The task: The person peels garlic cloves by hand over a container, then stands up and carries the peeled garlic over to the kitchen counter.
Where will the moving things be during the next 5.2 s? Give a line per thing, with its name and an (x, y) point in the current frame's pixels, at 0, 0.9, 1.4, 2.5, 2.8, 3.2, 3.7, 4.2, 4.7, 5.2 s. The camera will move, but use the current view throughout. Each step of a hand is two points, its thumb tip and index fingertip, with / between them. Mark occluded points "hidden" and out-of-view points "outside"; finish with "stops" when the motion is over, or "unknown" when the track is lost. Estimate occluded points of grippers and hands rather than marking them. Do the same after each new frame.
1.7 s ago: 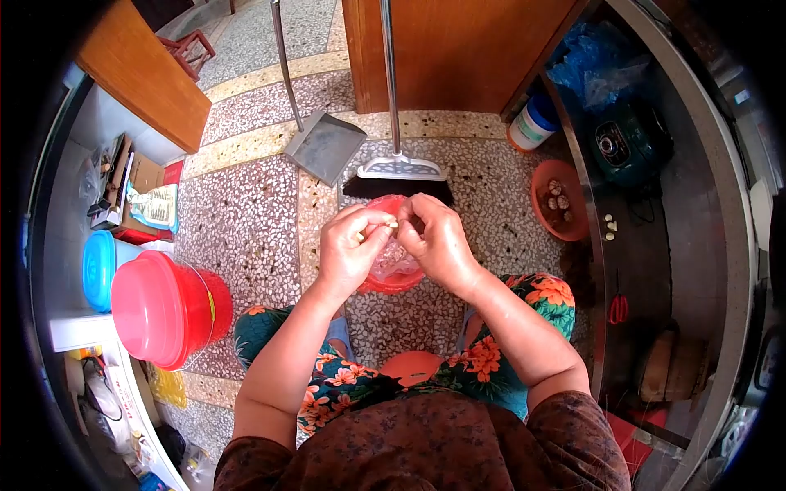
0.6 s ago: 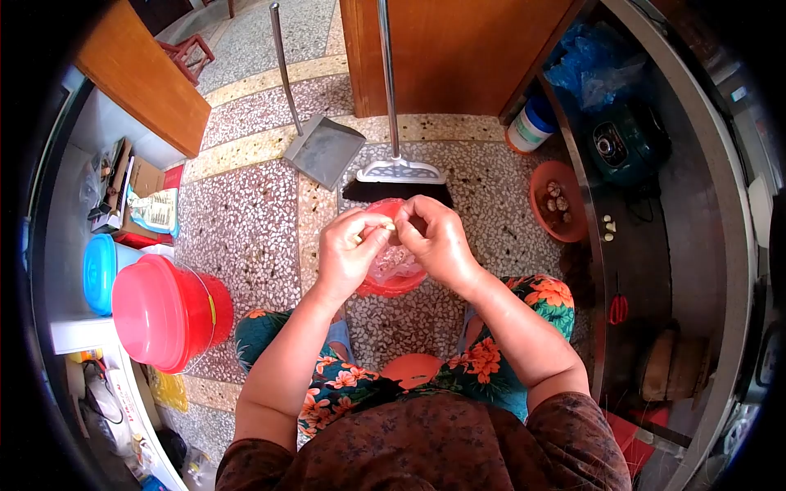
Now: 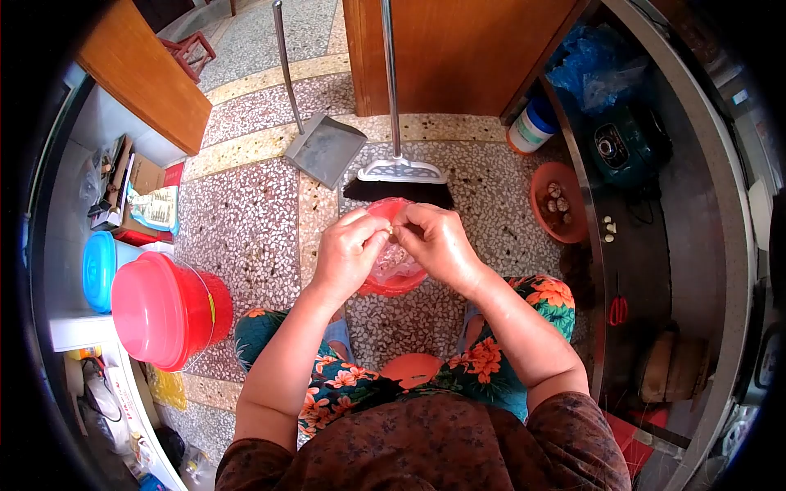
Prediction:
garlic cloves: (389, 230) (391, 230) (382, 220) (387, 215) (386, 215) (386, 216) (386, 213) (384, 216) (367, 221) (351, 227)
left hand: (383, 233)/(384, 227) (386, 234)/(387, 227) (380, 225)/(380, 218) (385, 218)/(387, 215) (382, 218)/(389, 217) (378, 217)/(387, 216) (380, 215)/(394, 210) (386, 218)/(389, 214) (369, 228)/(369, 219) (354, 234)/(352, 227)
right hand: (402, 228)/(404, 225) (404, 229)/(408, 226) (391, 234)/(395, 230) (393, 223)/(394, 225) (393, 221)/(396, 227) (396, 217)/(396, 222) (388, 221)/(388, 227) (390, 229)/(396, 229) (394, 221)/(400, 221) (399, 243)/(397, 241)

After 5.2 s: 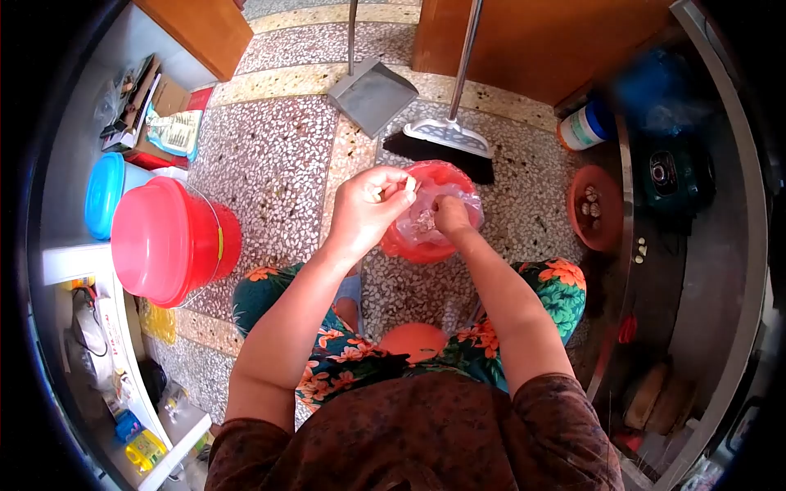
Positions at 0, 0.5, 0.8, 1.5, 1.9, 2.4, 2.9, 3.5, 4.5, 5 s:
garlic cloves: (409, 185) (414, 189) (433, 207) (455, 209) (456, 207) (460, 201) (461, 205) (463, 205) (415, 178) (402, 177)
left hand: (411, 194)/(411, 185) (416, 201)/(414, 192) (430, 217)/(430, 201) (447, 215)/(451, 202) (452, 216)/(454, 207) (460, 207)/(457, 197) (455, 214)/(458, 202) (465, 209)/(463, 200) (414, 181)/(418, 181) (402, 182)/(406, 181)
right hand: (438, 209)/(436, 207) (430, 196)/(433, 194) (454, 199)/(450, 211) (467, 215)/(472, 210) (469, 213)/(471, 212) (471, 200)/(468, 203) (472, 209)/(478, 203) (474, 199)/(466, 204) (433, 207)/(437, 206) (440, 207)/(441, 206)

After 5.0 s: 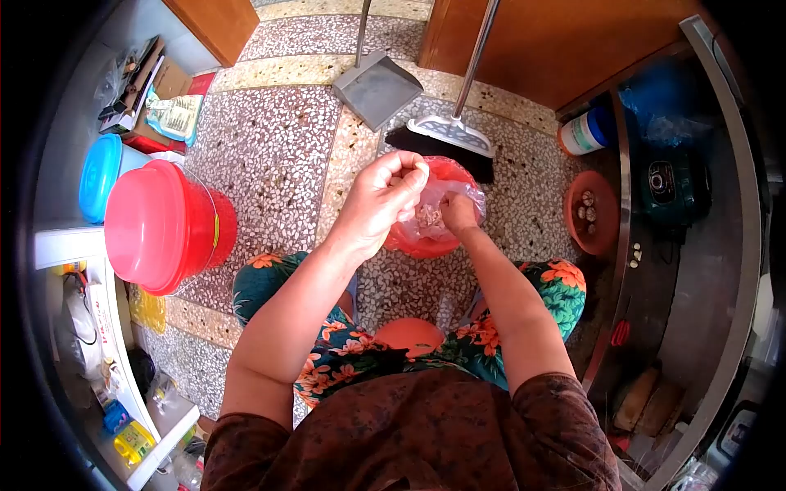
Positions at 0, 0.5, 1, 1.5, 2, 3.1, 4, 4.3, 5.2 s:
garlic cloves: (422, 167) (431, 166) (465, 183) (475, 190) (474, 189) (456, 173) (427, 161) (427, 164) hidden
left hand: (422, 172)/(426, 172) (428, 170)/(436, 173) (459, 188)/(467, 186) (470, 197)/(473, 188) (469, 196)/(473, 184) (454, 174)/(459, 174) (426, 162)/(432, 164) (426, 167)/(432, 169) unknown
right hand: (442, 202)/(443, 201) (438, 207)/(446, 207) (483, 191)/(483, 200) (485, 192)/(482, 198) (479, 194)/(477, 202) (462, 189)/(461, 195) (437, 205)/(438, 202) (439, 207)/(441, 202) (441, 206)/(443, 206)

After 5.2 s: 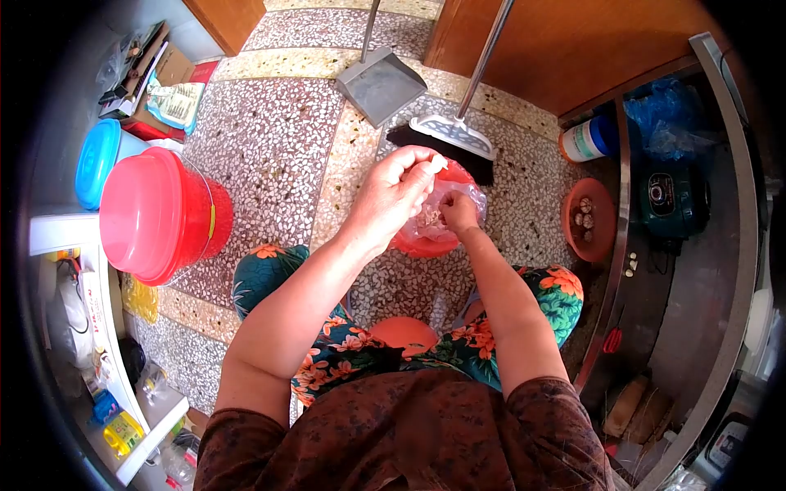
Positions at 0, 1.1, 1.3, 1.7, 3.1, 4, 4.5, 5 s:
garlic cloves: hidden (465, 179) (479, 179) (488, 186) (477, 184) (477, 190) (476, 187) (461, 173)
right hand: (441, 204)/(442, 205) (484, 184)/(481, 190) (488, 186)/(480, 190) (494, 191)/(493, 197) (486, 187)/(485, 193) (481, 193)/(484, 197) (481, 191)/(482, 197) (476, 187)/(475, 192)

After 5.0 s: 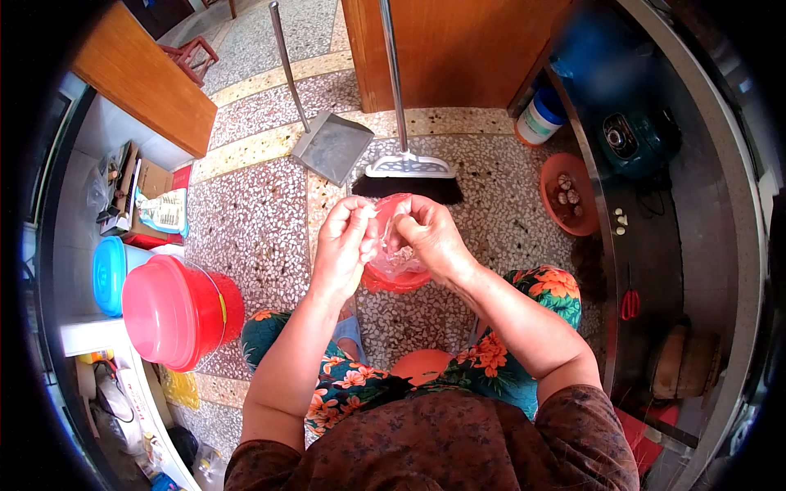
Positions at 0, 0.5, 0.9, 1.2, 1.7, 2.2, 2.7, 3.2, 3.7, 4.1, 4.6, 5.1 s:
left hand: (364, 209)/(370, 208) (364, 219)/(369, 219) (359, 222)/(364, 221) (360, 220)/(365, 219) (361, 219)/(366, 214) (363, 220)/(367, 218) (358, 221)/(365, 221) (370, 219)/(374, 219) (376, 218)/(377, 216) (378, 219)/(380, 225) (383, 215)/(383, 215) (371, 212)/(379, 216)
right hand: (393, 217)/(393, 222) (404, 235)/(406, 232) (402, 240)/(402, 237) (405, 239)/(404, 235) (408, 241)/(407, 241) (411, 242)/(409, 236) (401, 224)/(406, 224) (383, 227)/(388, 224) (383, 224)/(391, 223) (391, 224)/(394, 227) (394, 219)/(399, 226) (396, 210)/(398, 218)

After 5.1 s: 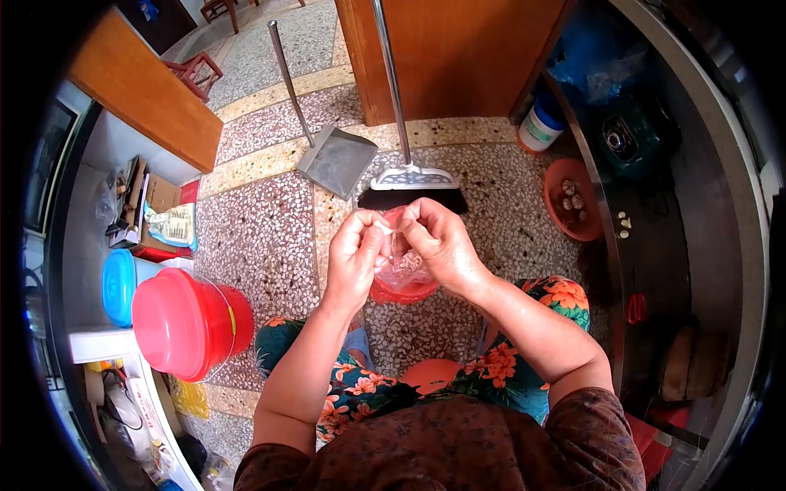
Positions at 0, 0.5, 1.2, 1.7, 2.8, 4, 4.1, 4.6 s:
garlic cloves: (382, 227) (369, 223) (343, 227) (361, 227) (378, 229) (365, 224) (366, 225) (357, 239)
left hand: (378, 224)/(385, 228) (358, 216)/(376, 222) (337, 225)/(351, 227) (341, 227)/(355, 230) (376, 224)/(381, 222) (363, 220)/(371, 215) (363, 223)/(372, 217) (350, 230)/(366, 230)
right hand: (402, 222)/(403, 230) (405, 213)/(406, 223) (408, 246)/(408, 244) (370, 220)/(375, 227) (393, 230)/(400, 228) (400, 221)/(406, 225) (405, 224)/(410, 223) (413, 248)/(407, 245)

